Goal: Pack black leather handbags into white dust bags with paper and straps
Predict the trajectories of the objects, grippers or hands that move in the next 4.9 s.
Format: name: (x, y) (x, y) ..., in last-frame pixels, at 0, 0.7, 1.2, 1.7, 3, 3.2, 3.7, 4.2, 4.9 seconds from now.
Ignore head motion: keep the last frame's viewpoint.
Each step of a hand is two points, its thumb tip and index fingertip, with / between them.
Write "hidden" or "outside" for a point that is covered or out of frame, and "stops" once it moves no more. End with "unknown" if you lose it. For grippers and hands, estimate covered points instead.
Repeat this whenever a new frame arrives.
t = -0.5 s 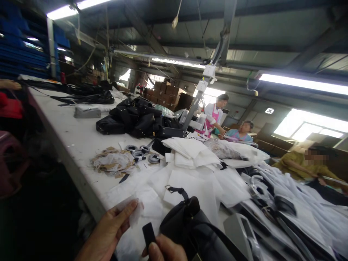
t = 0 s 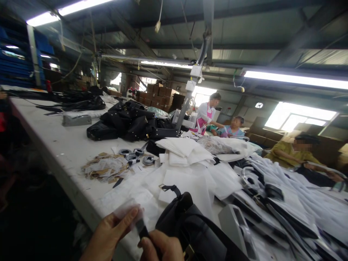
black leather handbag: (190, 229) (190, 229) (190, 229) (190, 229) (190, 229) (190, 229) (190, 229) (190, 229) (199, 243)
black leather strap: hidden (155, 218) (174, 188) (218, 202) (250, 207) (251, 215) (260, 220) (267, 244) (247, 222)
translucent white strap sleeve: (129, 212) (136, 192) (140, 161) (188, 158) (226, 181) (227, 187) (250, 209) (265, 239) (247, 222)
left hand: (140, 210)/(140, 210) (150, 209)/(153, 196) (176, 190)/(181, 185) (187, 161)/(190, 155) (228, 183)/(228, 176) (223, 184)/(226, 174) (251, 208)/(249, 201) (269, 242)/(263, 224) (224, 199)/(214, 198)

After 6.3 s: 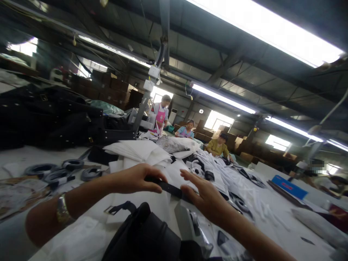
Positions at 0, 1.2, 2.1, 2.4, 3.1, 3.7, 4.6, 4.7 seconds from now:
black leather handbag: (144, 239) (144, 239) (144, 244) (149, 244) (156, 249) (160, 242) (158, 245) (158, 244)
black leather strap: (175, 191) (153, 196) (149, 206) (151, 195) (175, 187) (186, 189) (185, 192) (184, 193)
translucent white strap sleeve: (226, 225) (214, 212) (230, 221) (235, 223) (186, 208) (188, 213) (184, 213) (184, 214)
left hand: (163, 193)/(167, 186) (112, 203)/(116, 198) (142, 207)/(148, 195) (158, 205)/(160, 196) (169, 205)/(170, 194) (174, 206)/(175, 197) (172, 209)/(171, 196) (172, 209)/(171, 196)
right hand: (180, 186)/(177, 176) (149, 192)/(153, 202) (150, 209)/(154, 216) (154, 192)/(154, 184) (190, 163)/(184, 166) (197, 182)/(190, 184) (198, 185)/(197, 185) (199, 184)/(197, 184)

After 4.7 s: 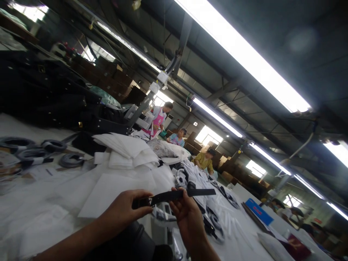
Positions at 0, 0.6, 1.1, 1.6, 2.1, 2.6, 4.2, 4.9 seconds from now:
black leather handbag: (130, 244) (128, 244) (123, 246) (120, 244) (114, 246) (114, 249) (137, 240) (123, 231)
black leather strap: (169, 196) (167, 196) (166, 199) (166, 193) (182, 196) (183, 192) (121, 177) (145, 196)
translucent white strap sleeve: (164, 215) (164, 217) (163, 221) (164, 217) (164, 220) (163, 225) hidden (150, 229)
left hand: (154, 209)/(155, 196) (153, 210)/(154, 200) (150, 211)/(155, 199) (153, 204)/(156, 203) (151, 201)/(153, 201) (152, 202)/(152, 195) unknown
right hand: (184, 189)/(182, 189) (184, 189)/(183, 190) (182, 189)/(182, 190) (183, 182)/(181, 181) (162, 189)/(156, 191) (158, 188)/(153, 187) (111, 162)/(109, 161) (155, 182)/(151, 182)

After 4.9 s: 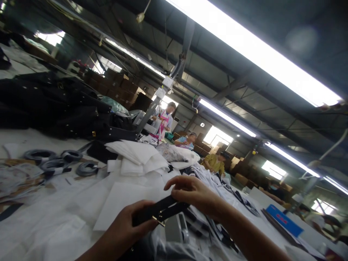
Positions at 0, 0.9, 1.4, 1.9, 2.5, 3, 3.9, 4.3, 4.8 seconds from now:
black leather handbag: (141, 250) (131, 253) (129, 247) (138, 257) outside outside outside outside outside
black leather strap: (160, 209) (154, 214) (144, 213) (131, 216) (160, 214) (176, 233) (165, 241) (148, 231) (145, 234)
translucent white strap sleeve: (169, 248) (153, 250) (163, 253) outside outside outside hidden hidden hidden
left hand: (159, 218)/(159, 209) (157, 220)/(157, 206) (119, 213)/(118, 212) (100, 214)/(103, 197) (157, 222)/(163, 201) (170, 242)/(170, 233) (129, 250)/(139, 240) (129, 237)/(141, 229) (113, 242)/(129, 231)
right hand: (171, 195)/(166, 194) (155, 231)/(155, 207) (158, 229)/(161, 215) (153, 233)/(149, 215) (172, 228)/(164, 213) (194, 240)/(186, 247) (197, 247)/(192, 252) (159, 226)/(151, 216) (158, 235)/(148, 230)

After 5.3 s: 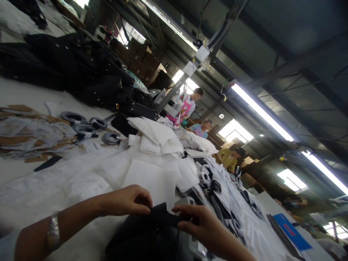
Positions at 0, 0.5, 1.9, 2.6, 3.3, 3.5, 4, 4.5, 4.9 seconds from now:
black leather handbag: (148, 239) (156, 241) (191, 260) outside outside outside outside outside outside
black leather strap: (167, 219) (180, 220) (204, 231) (194, 226) (202, 207) (204, 208) (206, 202) (199, 204) (195, 203)
translucent white strap sleeve: hidden hidden outside outside (208, 259) outside outside (209, 258) hidden
left hand: (150, 215)/(153, 213) (154, 212)/(153, 217) (165, 220)/(167, 205) (188, 230)/(192, 221) (195, 221)/(186, 205) (201, 222)/(193, 208) (203, 214)/(191, 213) (204, 216)/(195, 210) (195, 229)/(194, 214)
right hand: (178, 225)/(172, 212) (206, 235)/(191, 218) outside/(228, 236) (196, 245)/(195, 225) (213, 213)/(211, 206) (215, 216)/(208, 206) (223, 212)/(213, 203) (212, 219)/(204, 204) (208, 219)/(202, 214)

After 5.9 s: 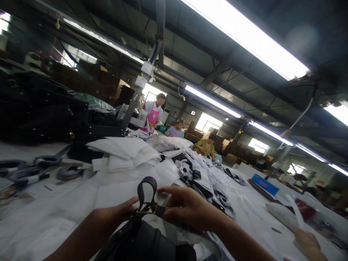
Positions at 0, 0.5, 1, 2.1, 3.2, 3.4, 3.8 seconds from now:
black leather handbag: (141, 243) (140, 246) (131, 253) (153, 248) (141, 247) (141, 248) (141, 252)
black leather strap: (147, 194) (143, 213) (142, 199) (160, 215) (145, 221) stops
translucent white strap sleeve: hidden (216, 254) (209, 260) (222, 245) (214, 239) stops
left hand: (124, 219)/(137, 201) (92, 214)/(106, 208) (130, 198)/(146, 189) (140, 227)/(148, 220) (140, 230)/(143, 218) (140, 230)/(143, 219) (140, 235)/(143, 221)
right hand: (164, 220)/(156, 194) (183, 219)/(172, 211) (135, 210)/(135, 180) (166, 217)/(161, 210) (151, 229)/(148, 219) (152, 228)/(146, 219) (151, 231)/(147, 224)

